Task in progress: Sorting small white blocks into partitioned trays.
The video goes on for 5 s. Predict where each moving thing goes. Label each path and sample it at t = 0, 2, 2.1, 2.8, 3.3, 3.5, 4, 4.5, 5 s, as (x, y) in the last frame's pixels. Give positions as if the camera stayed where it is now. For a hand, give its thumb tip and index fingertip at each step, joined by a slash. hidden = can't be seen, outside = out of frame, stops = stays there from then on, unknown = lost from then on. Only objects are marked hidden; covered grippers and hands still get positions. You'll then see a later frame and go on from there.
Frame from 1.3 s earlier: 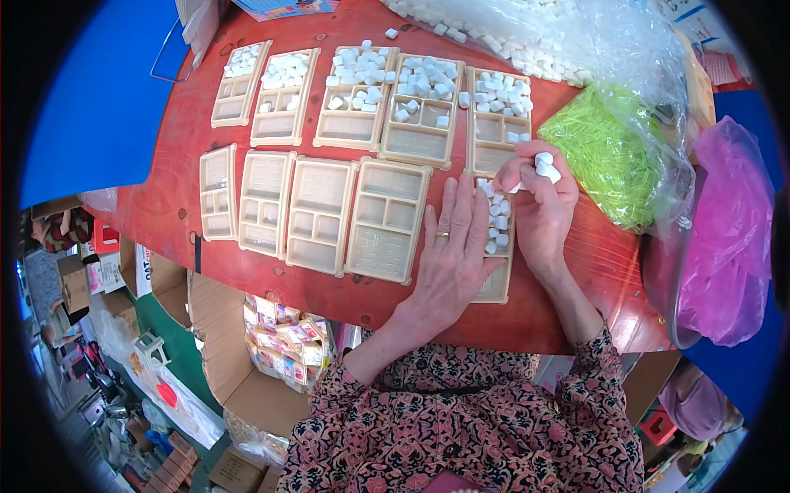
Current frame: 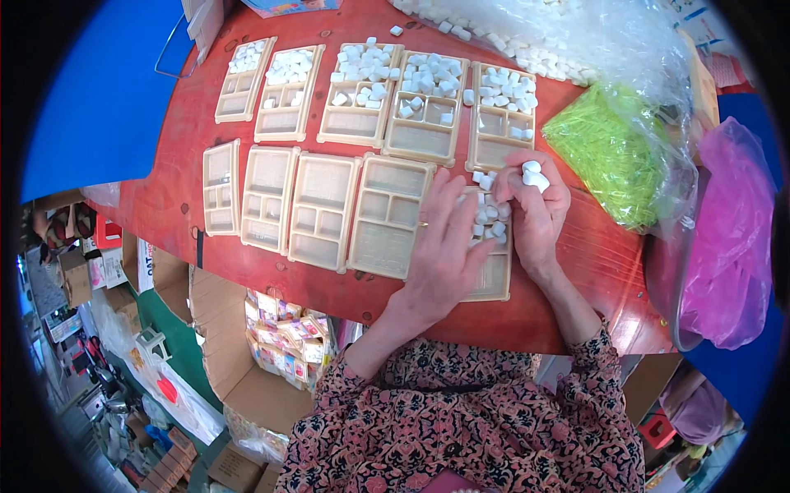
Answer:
beige partitioned tray: (475, 243) (503, 273) (504, 273) (511, 290) (500, 295) (481, 291) (492, 305) (419, 279) (384, 264)
handful of small white blocks: (533, 176) (503, 242) (504, 242) (510, 258) (502, 261) (483, 260) (502, 275) (417, 243) (383, 224)
left hand: (487, 245)/(476, 195) (483, 285)/(487, 264) (483, 286)/(487, 265) (484, 326)/(483, 291) (487, 332)/(485, 297) (458, 328)/(457, 297) (459, 337)/(458, 306) (392, 321)/(384, 293) (354, 312)/(344, 276)
right hand: (520, 175)/(508, 160) (525, 290)/(529, 281) (526, 291)/(528, 283) (530, 310)/(531, 305) (530, 321)/(529, 315) (550, 280)/(549, 269) (535, 251)/(536, 223) (483, 230)/(508, 197) (445, 202)/(462, 178)

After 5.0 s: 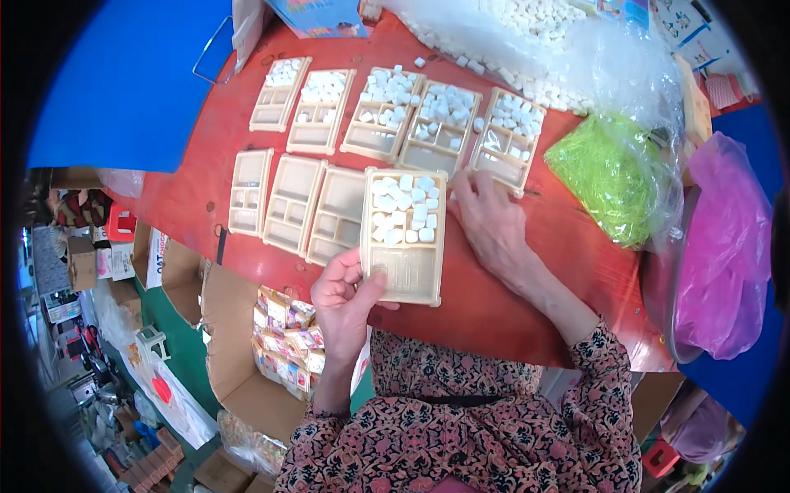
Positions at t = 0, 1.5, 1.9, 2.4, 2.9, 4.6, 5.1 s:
beige partitioned tray: (404, 237) (293, 237) (260, 249) (272, 234) (277, 224) (218, 267) (308, 239)
handful of small white blocks: (405, 208) (298, 215) (271, 223) (294, 216) (327, 206) (338, 209) (338, 209)
left hand: (377, 272)/(372, 247) (271, 257)/(269, 245) (241, 271)/(239, 260) (253, 263)/(250, 249) (261, 255)/(253, 234) (214, 288)/(216, 280) (284, 270)/(281, 251)
right hand: (451, 202)/(464, 183) (444, 190)/(452, 197) (432, 201)/(440, 210) (421, 203)/(433, 211) (421, 200)/(432, 204) (232, 192)/(245, 183) (356, 269)/(346, 220)

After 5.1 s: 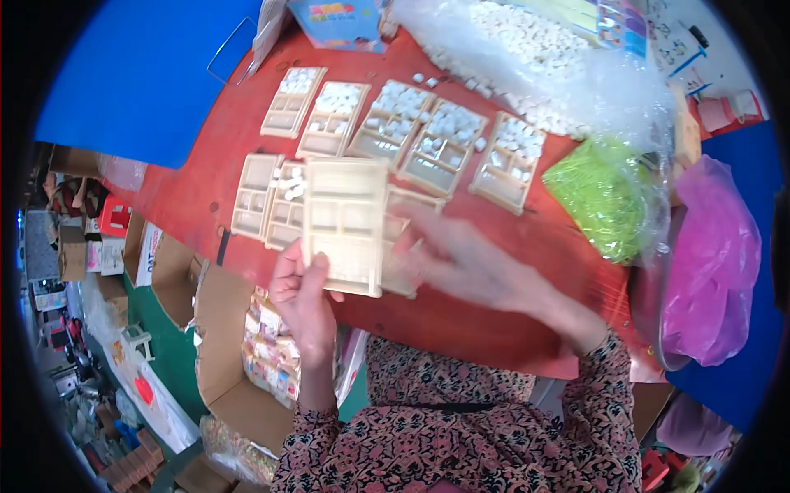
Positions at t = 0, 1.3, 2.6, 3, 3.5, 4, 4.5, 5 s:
beige partitioned tray: (343, 227) (470, 294) (428, 303) (428, 303) (428, 303) (461, 291) (475, 278) (476, 258)
beige partitioned tray: (410, 237) (404, 236) (471, 271) (431, 270) (394, 262) (410, 265) (427, 240) (411, 229)
small white block: (365, 242) (365, 242) (371, 242) (379, 241) (389, 239) (399, 237) (430, 214) (411, 206)
left hand: (319, 254)/(315, 237) (426, 293)/(421, 279) (359, 279)/(362, 256) (353, 280)/(359, 269) (299, 254)/(298, 248) (374, 258)/(374, 253) (425, 235)/(426, 219) (434, 262)/(429, 228)
right hand: (402, 253)/(391, 209) (507, 291)/(499, 269) (458, 301)/(464, 297) (408, 293)/(422, 301) (382, 277)/(390, 277) (452, 294)/(447, 264) (473, 277)/(462, 252) (465, 264)/(453, 239)

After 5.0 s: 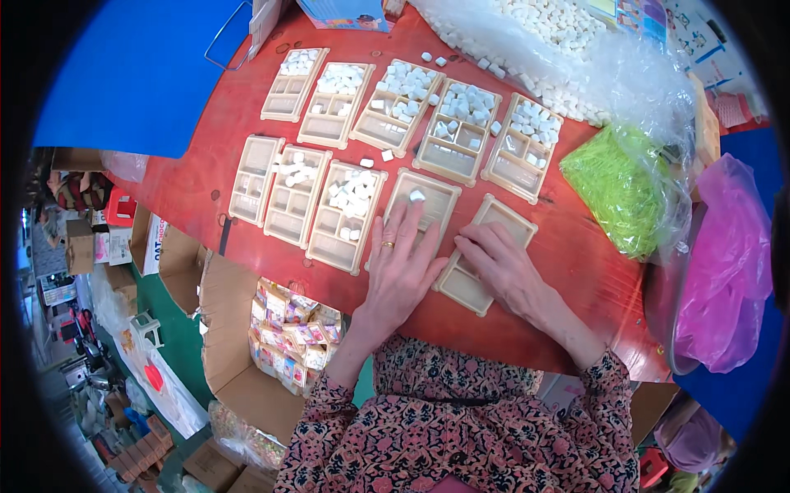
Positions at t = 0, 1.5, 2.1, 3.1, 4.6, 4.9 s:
beige partitioned tray: (415, 226) (353, 233) stops
left hand: (441, 264)/(435, 227) (386, 228)/(377, 199) (374, 239)/(365, 210) (336, 256)/(321, 235) (289, 230)/(283, 209) (299, 236)/(290, 214)
right hand: (475, 269)/(462, 241) (379, 78)/(369, 77) (334, 166)/(314, 161) (290, 195)/(285, 190) (307, 215)/(300, 206) (311, 208)/(300, 199)

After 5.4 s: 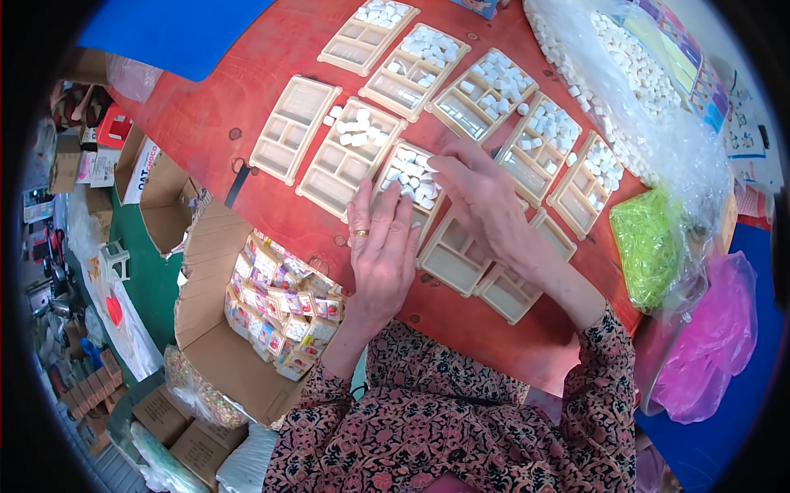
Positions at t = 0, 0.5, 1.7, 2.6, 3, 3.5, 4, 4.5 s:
right hand: (447, 187)/(441, 175) (430, 189)/(426, 175) (453, 199)/(452, 188) (440, 198)/(451, 192) (438, 208)/(442, 199) (453, 186)/(455, 176) (453, 198)/(449, 188) (453, 197)/(444, 186)

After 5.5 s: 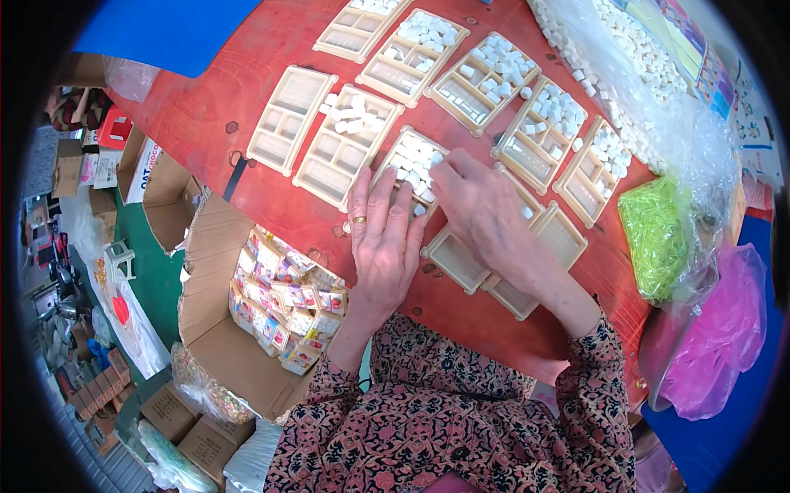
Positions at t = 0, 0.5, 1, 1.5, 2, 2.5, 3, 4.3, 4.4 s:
small white block: hidden hidden (460, 145) (449, 154) (455, 157) (507, 199) (515, 205) hidden hidden
left hand: (418, 216)/(408, 187) (419, 210)/(410, 181) (420, 205)/(412, 177) (424, 198)/(416, 170) (423, 201)/(415, 173) (425, 214)/(417, 185) (432, 221)/(426, 192) (421, 202)/(417, 174) (421, 201)/(417, 173)
right hand: (448, 196)/(447, 183) (442, 185)/(442, 176) (474, 155)/(472, 143) (462, 165)/(460, 155) (470, 163)/(467, 151) (522, 205)/(519, 195) (536, 218)/(533, 207) (505, 178)/(509, 175) (505, 177)/(509, 174)

